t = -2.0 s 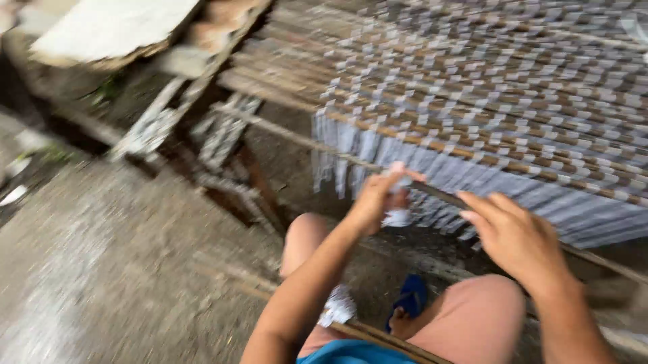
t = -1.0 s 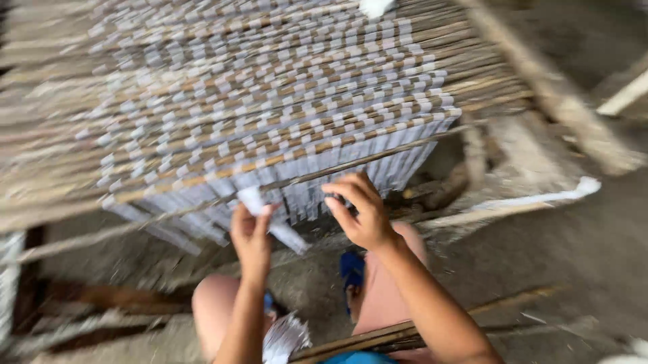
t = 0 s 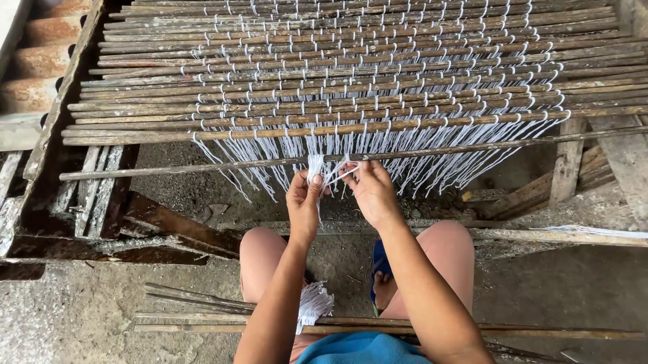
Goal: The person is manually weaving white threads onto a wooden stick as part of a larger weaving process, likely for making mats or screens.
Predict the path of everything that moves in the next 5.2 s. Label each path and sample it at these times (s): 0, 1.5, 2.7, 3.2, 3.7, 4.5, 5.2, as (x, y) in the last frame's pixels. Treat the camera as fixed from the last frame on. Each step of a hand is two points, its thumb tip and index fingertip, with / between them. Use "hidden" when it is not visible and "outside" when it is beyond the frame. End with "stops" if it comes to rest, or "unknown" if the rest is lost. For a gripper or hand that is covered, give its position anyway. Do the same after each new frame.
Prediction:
bundle of white threads: (317, 172) (317, 173) (320, 174) (304, 173) (303, 175) (323, 174) (314, 173)
right hand: (363, 162)/(357, 161) (336, 177)/(336, 176) (353, 188)/(355, 161) (484, 159)/(473, 163) (547, 157)/(536, 163) (332, 181)/(333, 171) (320, 177)/(322, 172)

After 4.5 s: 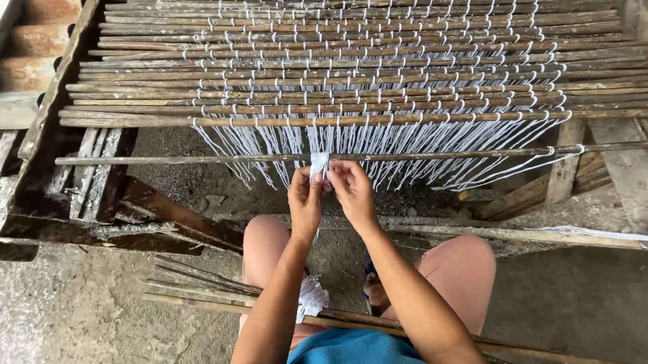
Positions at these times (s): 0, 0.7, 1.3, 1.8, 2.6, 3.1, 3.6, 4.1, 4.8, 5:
bundle of white threads: (320, 167) (311, 165) (308, 166) (301, 168) (296, 168) (296, 168) (299, 169) (307, 168) stops
left hand: (318, 174)/(322, 176) (310, 173)/(317, 173) (309, 173)/(312, 175) (301, 176)/(302, 173) (302, 171)/(301, 173) (301, 173)/(300, 174) (304, 173)/(303, 175) (307, 177)/(310, 176) (300, 174)/(306, 173) (307, 178)/(308, 178)
right hand: (328, 174)/(330, 164) (316, 169)/(319, 164) (312, 176)/(316, 169) (355, 175)/(362, 171) (466, 167)/(461, 178) (495, 160)/(489, 168) (506, 166)/(477, 179) (336, 249)/(346, 256) (350, 167)/(349, 164) (330, 175)/(332, 171)

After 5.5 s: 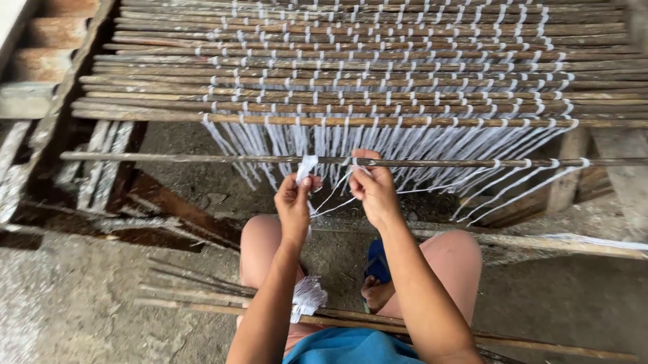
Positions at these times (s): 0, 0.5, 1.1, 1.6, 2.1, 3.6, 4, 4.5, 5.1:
left hand: (308, 178)/(311, 177) (309, 177)/(313, 181) (308, 179)/(314, 185) (308, 176)/(312, 177) (305, 177)/(312, 178) (328, 175)/(320, 176) (309, 167)/(310, 179) (307, 173)/(307, 176) (292, 175)/(301, 181)
right hand: (353, 169)/(354, 156) (431, 172)/(421, 176) (385, 206)/(381, 212) (324, 185)/(322, 183) (338, 165)/(335, 167) (323, 171)/(317, 176) (337, 167)/(329, 165) (324, 178)/(313, 163) (400, 175)/(389, 185)

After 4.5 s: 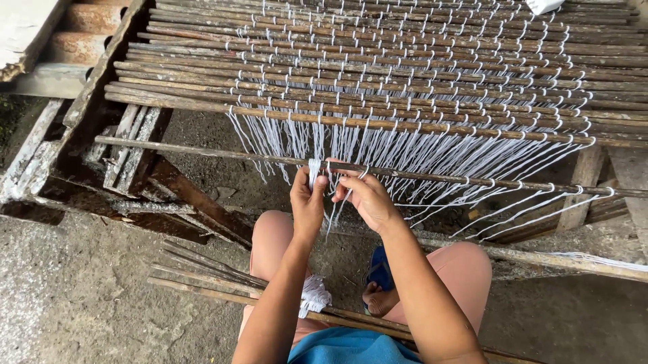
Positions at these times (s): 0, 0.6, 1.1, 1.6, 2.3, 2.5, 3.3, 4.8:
bundle of white threads: (315, 171) (309, 170) (309, 169) (309, 170) (313, 168) (314, 170) (306, 170) (296, 169)
left hand: (323, 173)/(322, 176) (307, 174)/(316, 181) (309, 174)/(318, 183) (309, 175)/(318, 184) (312, 178)/(315, 181) (313, 180)/(317, 180) (296, 173)/(300, 173) (300, 175)/(306, 170)
right hand: (340, 179)/(330, 164) (414, 182)/(402, 191) (422, 185)/(413, 194) (422, 184)/(413, 193) (350, 282)/(359, 280) (339, 266)/(345, 272) (342, 172)/(342, 171) (382, 178)/(370, 186)

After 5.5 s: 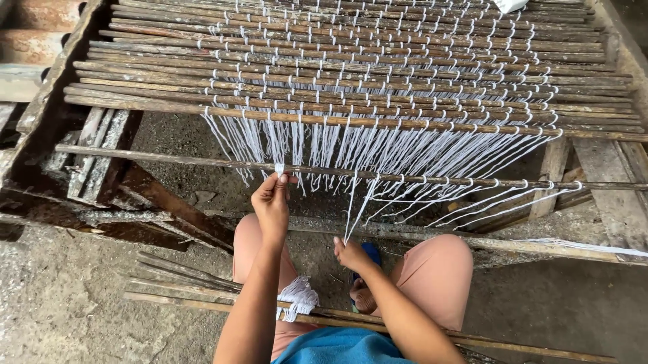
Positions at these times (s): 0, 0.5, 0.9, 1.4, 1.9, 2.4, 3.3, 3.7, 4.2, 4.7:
bundle of white threads: (279, 170) (280, 170) (280, 172) (270, 170) (267, 176) (270, 178) (263, 175) (262, 176) (268, 178) (270, 183)
left hand: (284, 175)/(292, 173) (273, 181)/(283, 174) (269, 180)/(275, 179) (248, 173)/(255, 175) (268, 183)/(273, 183) (281, 186)/(283, 187) (265, 182)/(272, 189) (263, 182)/(269, 186) (282, 185)/(287, 188) (299, 204)/(298, 204)
right hand: (335, 236)/(336, 255) (322, 289)/(334, 276) (282, 172)/(280, 164) (290, 169)/(292, 176) (273, 178)/(275, 179) (283, 175)/(284, 177) (316, 176)/(313, 174) (300, 187)/(294, 182) (288, 209)/(291, 208) (298, 209)/(299, 210)

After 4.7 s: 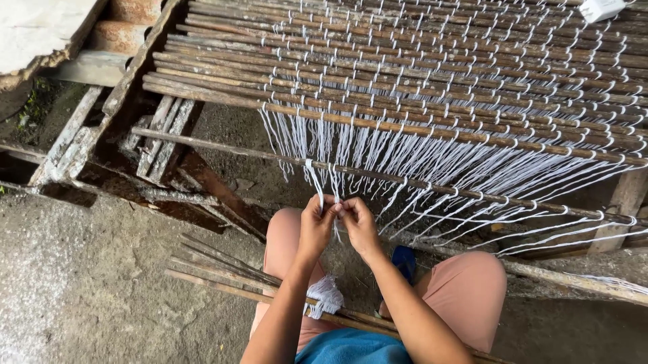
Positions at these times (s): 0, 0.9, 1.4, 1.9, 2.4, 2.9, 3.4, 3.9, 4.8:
bundle of white threads: (315, 180) (306, 177) (311, 175) (309, 178) (310, 178) (314, 175) (313, 172) (305, 163) (288, 168)
left hand: (342, 204)/(341, 204) (311, 199)/(311, 201) (325, 194)/(322, 195) (329, 198)/(324, 198) (334, 201)/(316, 182) (336, 192)/(331, 176) (305, 181)/(307, 178) (279, 162)/(284, 166) (278, 180)/(281, 180)
right hand: (338, 208)/(339, 210) (343, 233)/(338, 233) (352, 223)/(339, 193) (341, 172)/(331, 177) (375, 177)/(355, 187) (339, 219)/(343, 221) (317, 217)/(313, 224) (325, 180)/(315, 181) (306, 222)/(303, 229)

